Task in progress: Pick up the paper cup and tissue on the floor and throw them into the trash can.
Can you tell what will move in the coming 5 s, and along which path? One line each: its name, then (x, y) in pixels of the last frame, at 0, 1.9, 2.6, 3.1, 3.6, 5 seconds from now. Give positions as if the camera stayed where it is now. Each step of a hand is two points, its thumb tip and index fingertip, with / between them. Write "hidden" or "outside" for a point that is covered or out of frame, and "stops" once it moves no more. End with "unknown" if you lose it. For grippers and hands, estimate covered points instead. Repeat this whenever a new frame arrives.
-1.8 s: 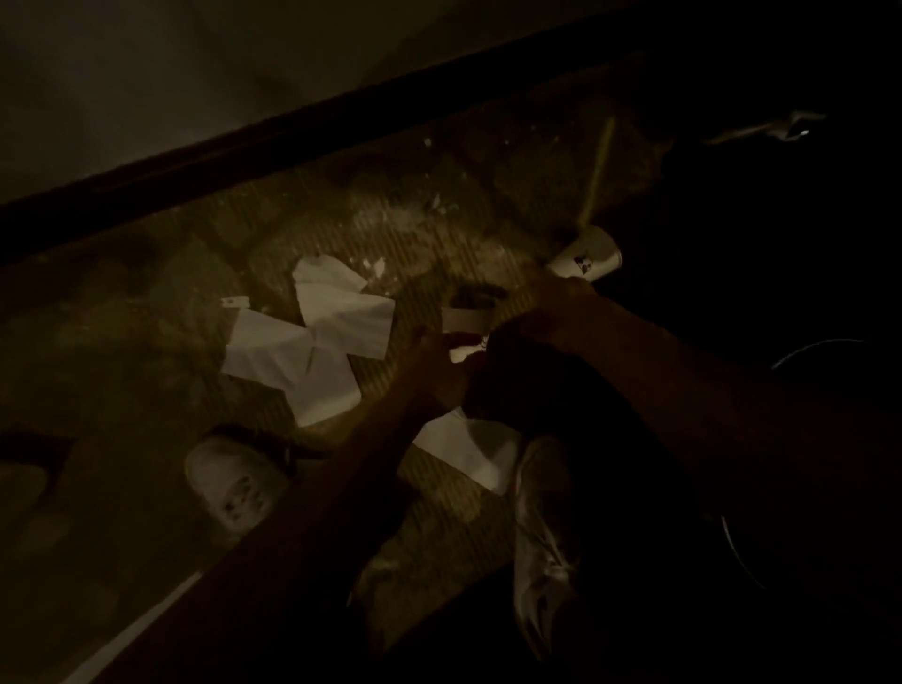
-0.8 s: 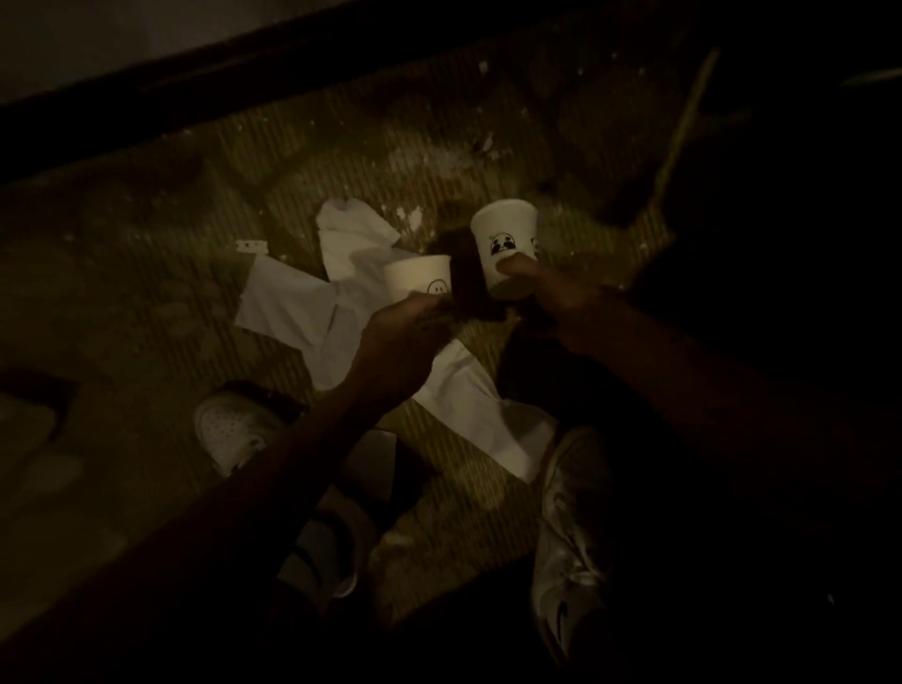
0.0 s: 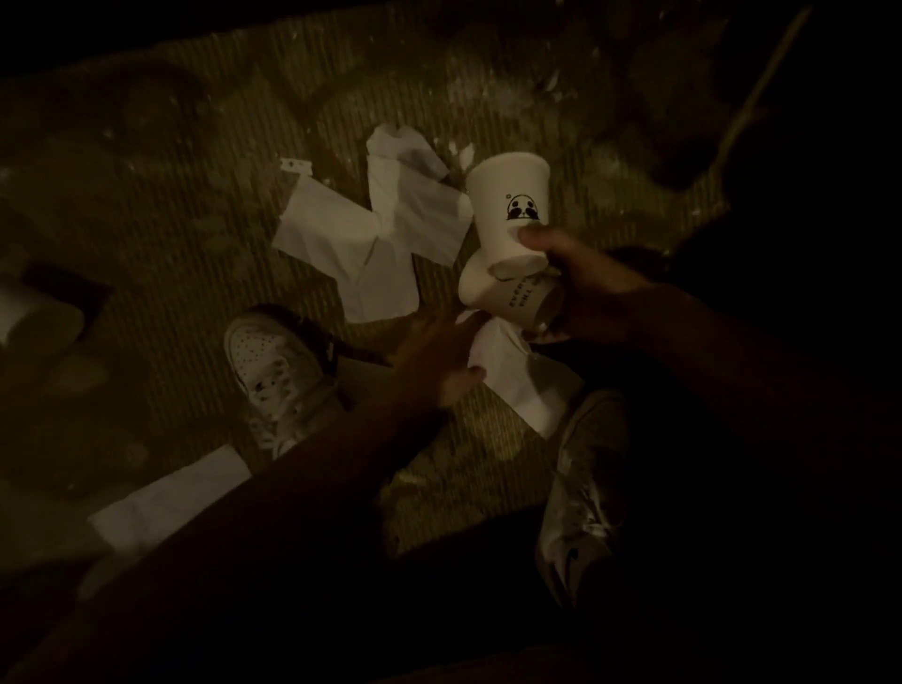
paper cup with panda print: (510, 212) (472, 256) (484, 200) (513, 159) hidden hidden
paper cup with smiley print: (510, 293) (482, 329) (483, 285) (513, 304) hidden hidden
long white tissue: (524, 374) hidden (435, 313) (377, 337) hidden hidden
folded white tissue: (345, 250) (345, 250) (369, 247) hidden hidden hidden
right hand: (514, 238)/(493, 261) (472, 287)/(470, 298) (482, 229)/(474, 257) (508, 206)/(486, 240) unknown

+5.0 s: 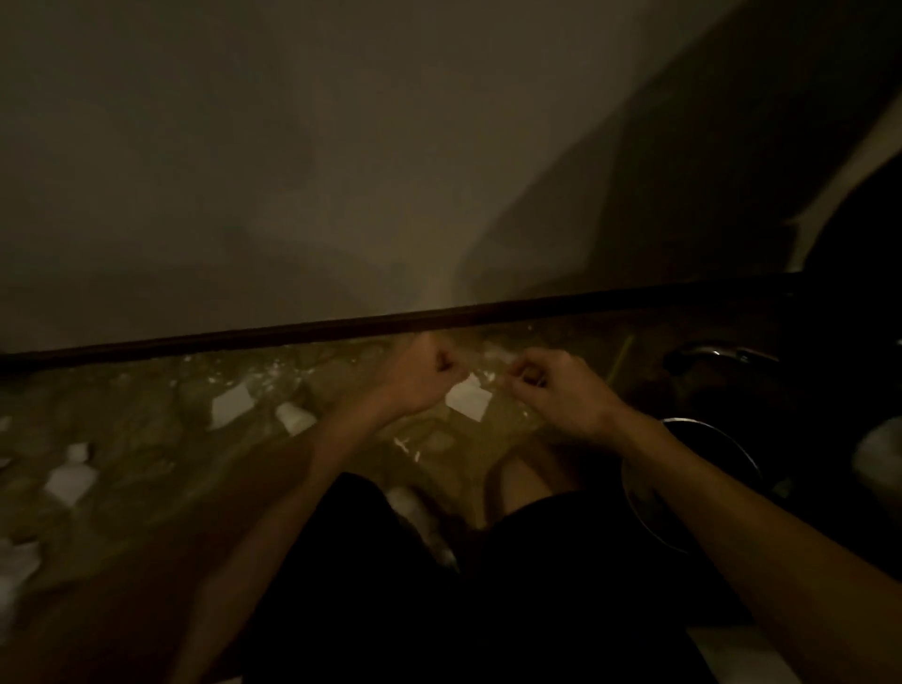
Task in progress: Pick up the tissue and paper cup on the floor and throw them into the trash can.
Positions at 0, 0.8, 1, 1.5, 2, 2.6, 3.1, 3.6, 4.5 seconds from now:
wrinkled white tissue: (469, 398) (469, 398) (469, 398) (461, 388) (398, 412) (349, 490) (384, 473) (365, 469) (356, 467)
long white tissue: (339, 505) (339, 505) (339, 505) (339, 505) (339, 505) (339, 505) (304, 528) (290, 520) (324, 488)
left hand: (468, 365)/(458, 381) (447, 405)/(452, 396) (451, 417)/(460, 398) (453, 415)/(454, 403) (376, 405)/(381, 401) (329, 515)/(317, 523) (345, 517)/(342, 521) (327, 513)/(316, 510) (323, 474)/(331, 475)
right hand: (494, 377)/(504, 381) (466, 401)/(468, 395) (468, 409)/(464, 398) (460, 406)/(461, 405) (376, 402)/(383, 394) (340, 481)/(338, 478) (369, 469)/(372, 468) (347, 461)/(351, 458) (336, 465)/(337, 465)

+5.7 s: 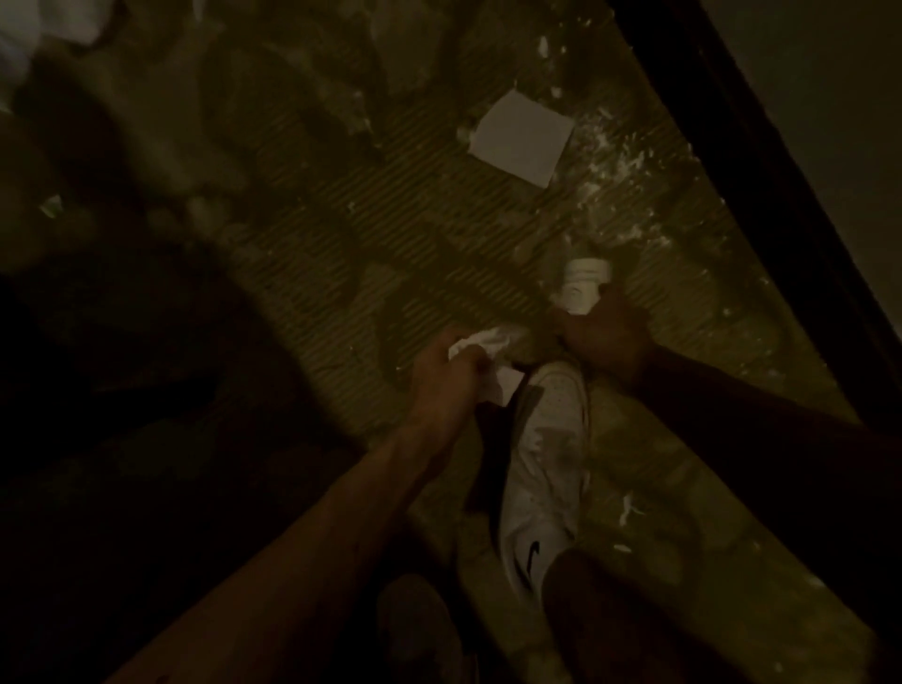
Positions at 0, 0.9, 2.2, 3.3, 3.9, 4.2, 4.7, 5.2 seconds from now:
long white tissue: (489, 360) (493, 252) outside outside outside outside outside outside
paper cup with smiley print: (584, 286) (576, 179) hidden hidden hidden hidden hidden hidden
left hand: (484, 350)/(499, 344) (512, 154)/(509, 152) unknown
right hand: (544, 310)/(597, 282) (547, 192)/(591, 167) unknown

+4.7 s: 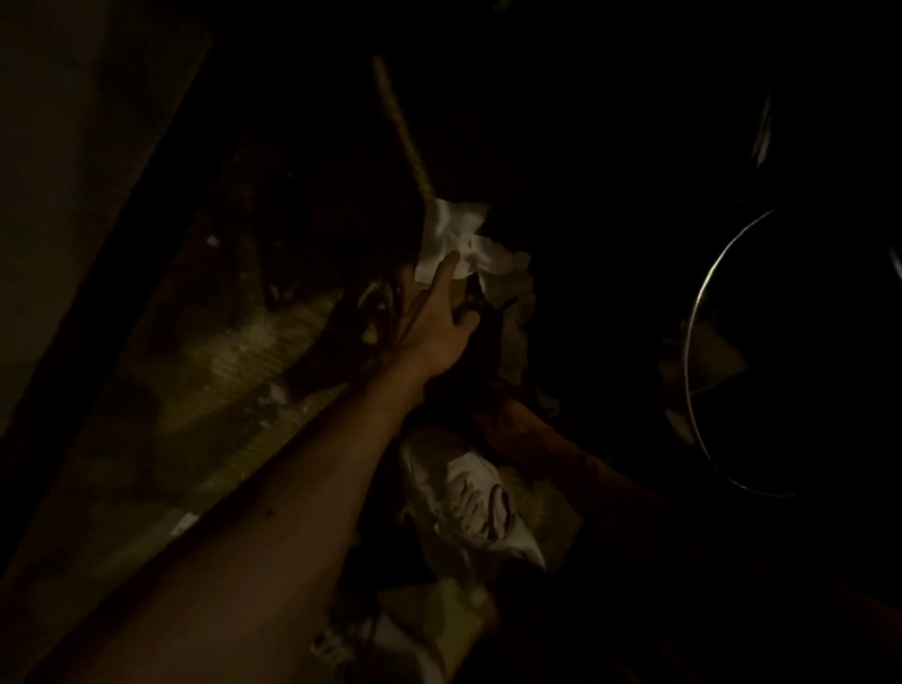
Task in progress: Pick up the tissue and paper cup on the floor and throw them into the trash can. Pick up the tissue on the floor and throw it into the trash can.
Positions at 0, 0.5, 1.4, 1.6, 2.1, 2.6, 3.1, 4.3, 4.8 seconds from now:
long white tissue: (469, 254) (505, 287) hidden hidden hidden hidden hidden hidden hidden
left hand: (477, 312)/(456, 248) (479, 292)/(482, 287) (837, 416)/(853, 430) unknown
right hand: (483, 414)/(486, 393) (487, 381)/(490, 362) (895, 529)/(873, 459) unknown

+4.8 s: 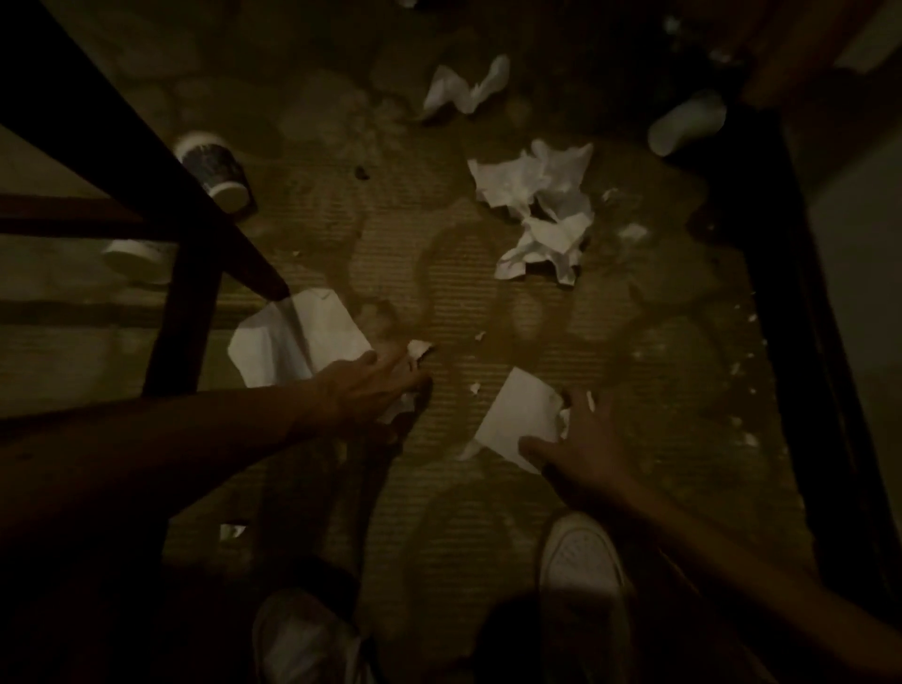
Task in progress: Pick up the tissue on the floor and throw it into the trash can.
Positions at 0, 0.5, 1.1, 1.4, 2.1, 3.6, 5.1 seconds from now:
small crumpled white tissue: (402, 391) (389, 423) hidden hidden hidden hidden hidden
large white tissue: (299, 340) (299, 340) (311, 351) (438, 339) (538, 274) (449, 295) hidden
square white tissue: (520, 417) (499, 424) (491, 362) (500, 344) (574, 280) hidden hidden
large crumpled white tissue: (540, 206) (540, 206) (540, 206) (540, 206) (540, 206) (515, 183) hidden
right hand: (516, 440)/(558, 392) (509, 412)/(505, 408) (503, 355)/(504, 354) (502, 338)/(500, 340) (550, 263)/(509, 277) (490, 215)/(517, 172) unknown

